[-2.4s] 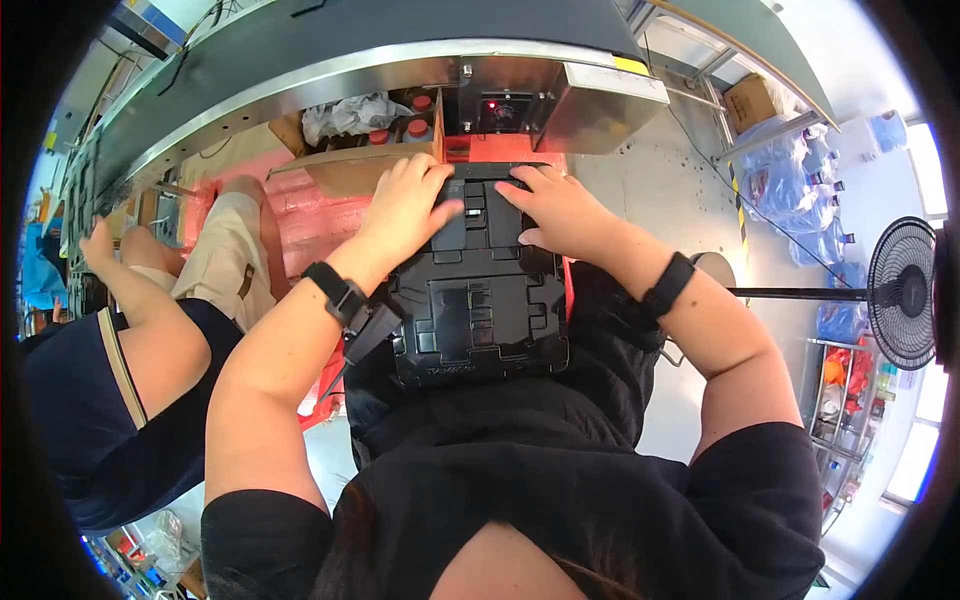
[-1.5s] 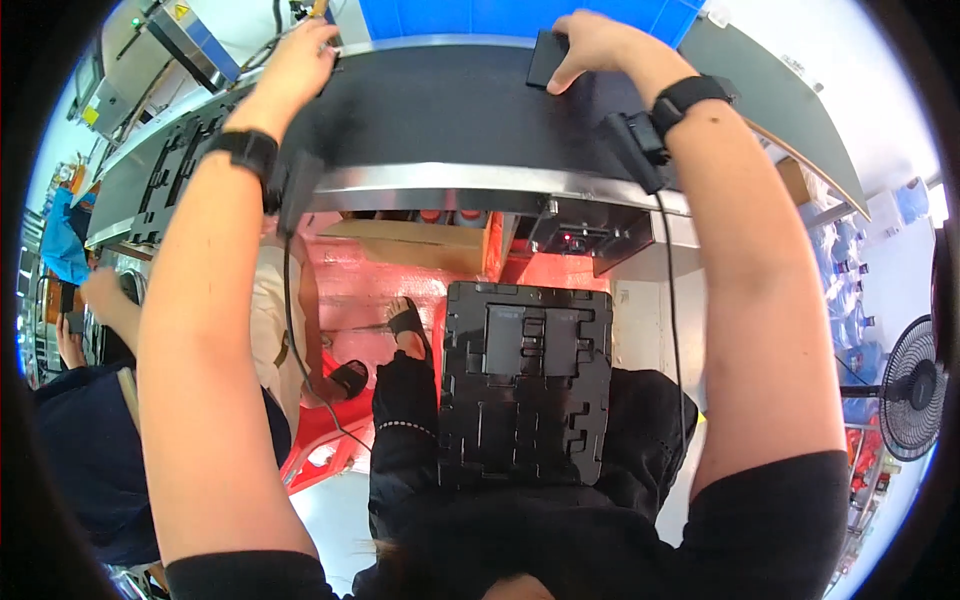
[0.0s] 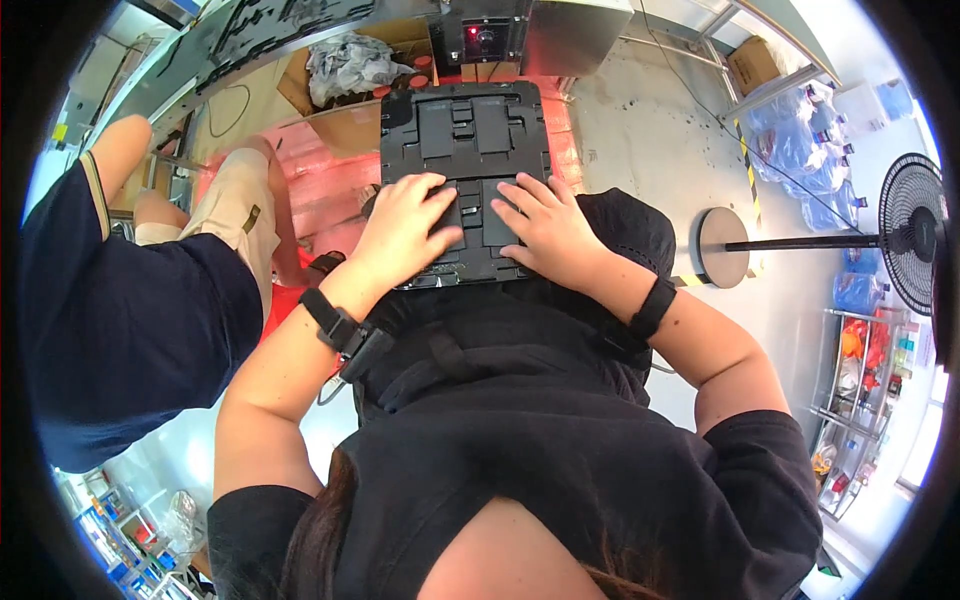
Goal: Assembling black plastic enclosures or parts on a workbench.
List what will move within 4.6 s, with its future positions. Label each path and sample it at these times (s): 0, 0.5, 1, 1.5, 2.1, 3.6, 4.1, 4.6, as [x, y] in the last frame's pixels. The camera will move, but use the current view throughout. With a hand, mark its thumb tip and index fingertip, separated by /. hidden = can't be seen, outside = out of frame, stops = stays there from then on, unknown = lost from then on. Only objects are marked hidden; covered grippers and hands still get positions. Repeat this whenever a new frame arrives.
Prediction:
small black rectangular plate: hidden hidden hidden outside outside [495, 129] [494, 129] [491, 117]
small black rectangular plate: hidden hidden hidden [185, 31] [185, 31] outside outside [436, 128]
black molded plastic tray: [285, 27] [285, 27] outside [462, 187] [461, 170] [466, 176] stops
left hand: [451, 234]/[450, 192] [445, 251]/[449, 221] [417, 219]/[423, 189] [390, 166]/[375, 157] [404, 177]/[395, 164] outside outside [437, 122]/[442, 92]
right hand: [507, 250]/[494, 204] [522, 252]/[490, 226] [536, 4]/outside [460, 263]/[441, 201] [484, 232]/[469, 178] [493, 108]/[488, 105] [498, 112]/[486, 103] [497, 154]/[479, 120]

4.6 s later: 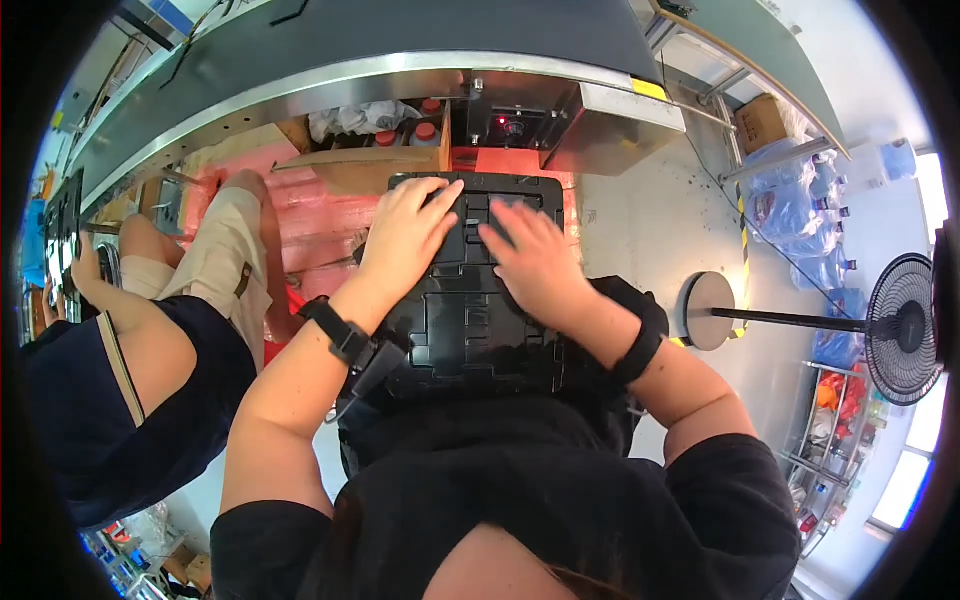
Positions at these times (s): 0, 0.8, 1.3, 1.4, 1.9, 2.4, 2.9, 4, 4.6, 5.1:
small black rectangular plate: [288, 9] [288, 9] outside [479, 54] [509, 327] [505, 324] [507, 333] hidden hidden hidden
small black rectangular plate: [173, 63] [251, 35] [287, 28] [297, 37] [408, 146] [450, 331] [446, 333] hidden hidden hidden
small black rectangular plate: hidden hidden hidden hidden hidden hidden hidden [266, 15] [266, 15] outside
small black rectangular plate: hidden hidden hidden hidden hidden hidden hidden [148, 89] [148, 89] [283, 13]
black molded plastic tray: [63, 232] [63, 232] [63, 232] [63, 232] [63, 232] [63, 232] [63, 232] [476, 289] stops
left hand: [449, 224]/[458, 190] [280, 4]/outside [304, 4]/outside outside [384, 94]/[384, 78] [450, 328]/[454, 292] [388, 166]/[381, 143] [406, 270]/[411, 256] [283, 183]/[278, 177] outside
right hand: [508, 264]/[494, 225] outside outside [560, 45]/[546, 28] [512, 305]/[498, 289] [509, 366]/[496, 328] [532, 371]/[532, 344] [543, 272]/[540, 248] [597, 180]/[587, 149] outside

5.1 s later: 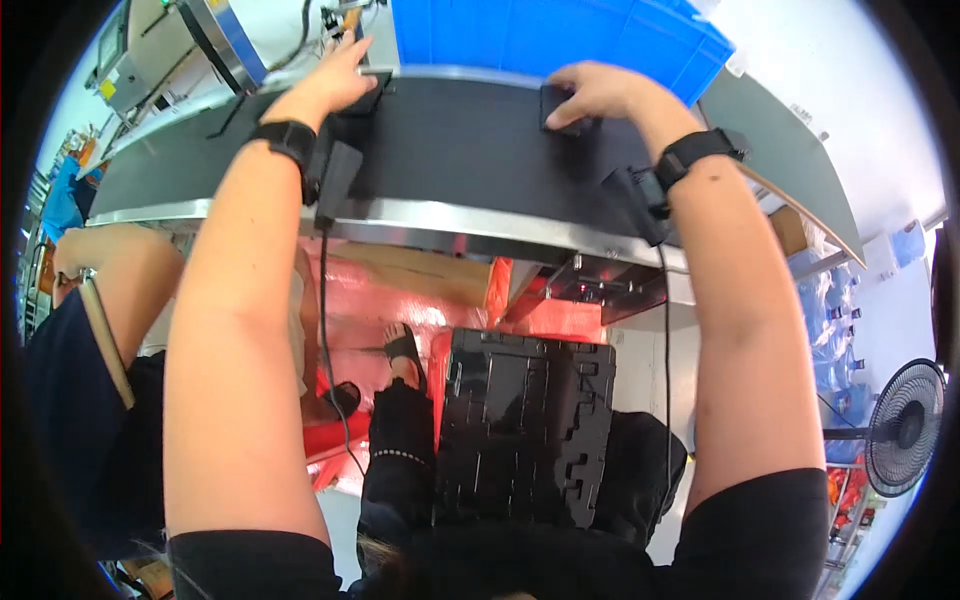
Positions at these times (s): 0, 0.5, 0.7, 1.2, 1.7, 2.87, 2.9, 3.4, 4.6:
small black rectangular plate: [562, 108] [612, 318] [564, 392] stops
small black rectangular plate: [365, 93] [447, 163] [500, 212] [511, 389] stops
small black rectangular plate: hidden hidden hidden [357, 128] hidden [645, 130] [653, 128] [603, 460] [553, 487]
small black rectangular plate: hidden hidden hidden [240, 250] [240, 250] [435, 92] [440, 91] [545, 298] [509, 504]
left hand: [372, 80]/[376, 43] [430, 49]/[419, 47] [501, 159]/[494, 144] [512, 388]/[521, 349] [499, 416]/[512, 383] [431, 64]/[433, 40] [436, 75]/[434, 50] [511, 190]/[507, 163] [491, 492]/[504, 468]
right hand: [558, 118]/[557, 77] [629, 317]/[617, 279] [567, 382]/[556, 356] [561, 418]/[546, 385] [567, 425]/[558, 395] [648, 146]/[639, 103] [655, 142]/[648, 107] [615, 443]/[605, 417] [563, 476]/[567, 444]

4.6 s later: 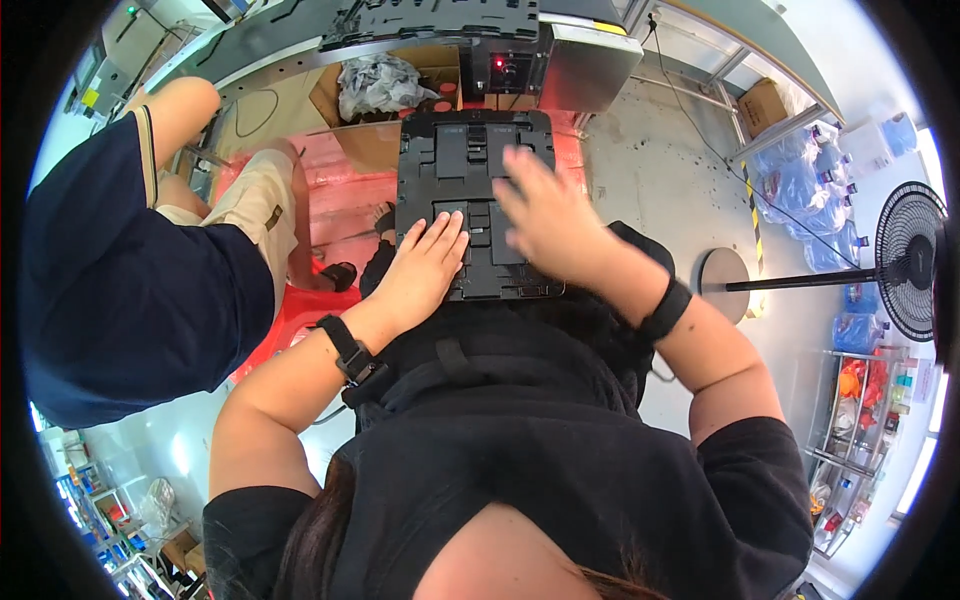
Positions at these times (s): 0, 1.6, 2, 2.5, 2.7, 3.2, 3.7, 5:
small black rectangular plate: hidden outside outside [508, 126] [504, 150] stops
small black rectangular plate: hidden outside outside [430, 21] [447, 124] [443, 152] stops
left hand: [455, 267]/[463, 236] [363, 72]/[354, 46] outside [422, 0]/outside [449, 100]/[457, 92] [446, 186]/[453, 143] [445, 174]/[475, 125] outside
right hand: [517, 225]/[506, 177] [506, 37]/[499, 16] outside [518, 108]/[513, 108] [509, 132]/[504, 128] [504, 195]/[496, 159] [511, 179]/[502, 154] outside

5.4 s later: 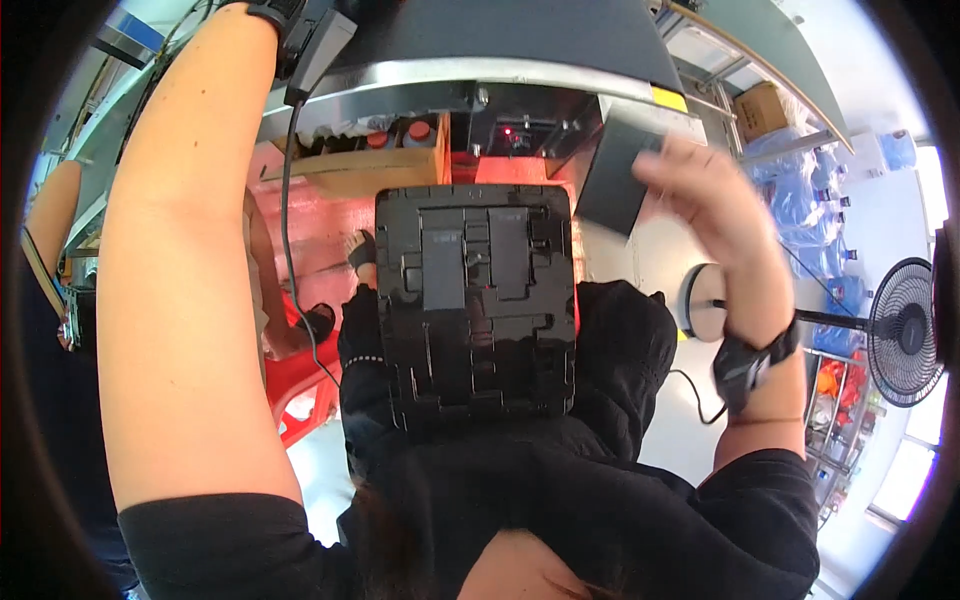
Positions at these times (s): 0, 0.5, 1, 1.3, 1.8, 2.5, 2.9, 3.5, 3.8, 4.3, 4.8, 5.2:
small black rectangular plate: [442, 268] [442, 268] [442, 268] [444, 270] [444, 252] stops
small black rectangular plate: [618, 175] [520, 360] [511, 344] [513, 353] stops
small black rectangular plate: hidden [465, 400] [453, 374] stops
black molded plastic tray: [44, 311] [44, 311] [44, 311] [44, 311] [44, 311] [619, 62] [750, 220] [748, 404] [741, 408] [739, 383] [732, 382] [705, 363]
left hand: outside [452, 404]/[467, 329] [453, 388]/[455, 356] [438, 313]/[438, 271] [442, 286]/[445, 254] [438, 280]/[457, 231] [446, 285]/[452, 246] [475, 301]/[491, 274] [562, 325]/[549, 304] [530, 350]/[532, 341] [508, 385]/[534, 352] [509, 387]/[531, 351]
right hand: [642, 168]/[636, 173] [531, 360]/[527, 324] [522, 387]/[509, 361] [543, 363]/[539, 338] [550, 326]/[551, 307] [683, 133]/[669, 78] [789, 270]/[793, 231] [763, 387]/[757, 376] [756, 389]/[745, 380] [758, 392]/[748, 379] [754, 394]/[744, 376] [716, 420]/[729, 377]

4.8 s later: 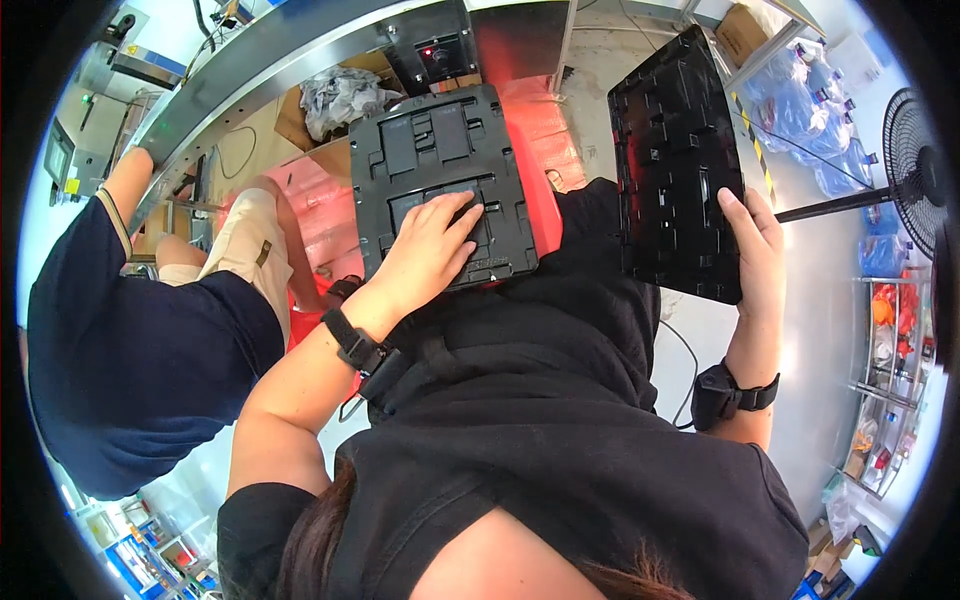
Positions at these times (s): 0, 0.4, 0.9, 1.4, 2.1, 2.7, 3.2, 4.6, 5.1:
small black rectangular plate: hidden hidden hidden hidden [196, 30] [196, 30] [196, 30] [306, 147] [293, 142]
black molded plastic tray: [677, 168] [630, 155] [456, 193] [441, 185] [441, 192] [454, 204] [450, 198] stops
left hand: [470, 249]/[482, 207] [471, 250]/[482, 210] [354, 207]/[378, 193] [409, 207]/[373, 178] [413, 227]/[396, 196] [425, 252]/[402, 219] [424, 259]/[390, 220] [417, 198]/[410, 160] [432, 179]/[426, 141]
right hand: [726, 193]/[714, 186] [677, 216]/[676, 170] [425, 296]/[422, 233] [513, 183]/[531, 152] [499, 199]/[509, 174] [508, 224]/[522, 195] outside [387, 102]/[357, 88] outside

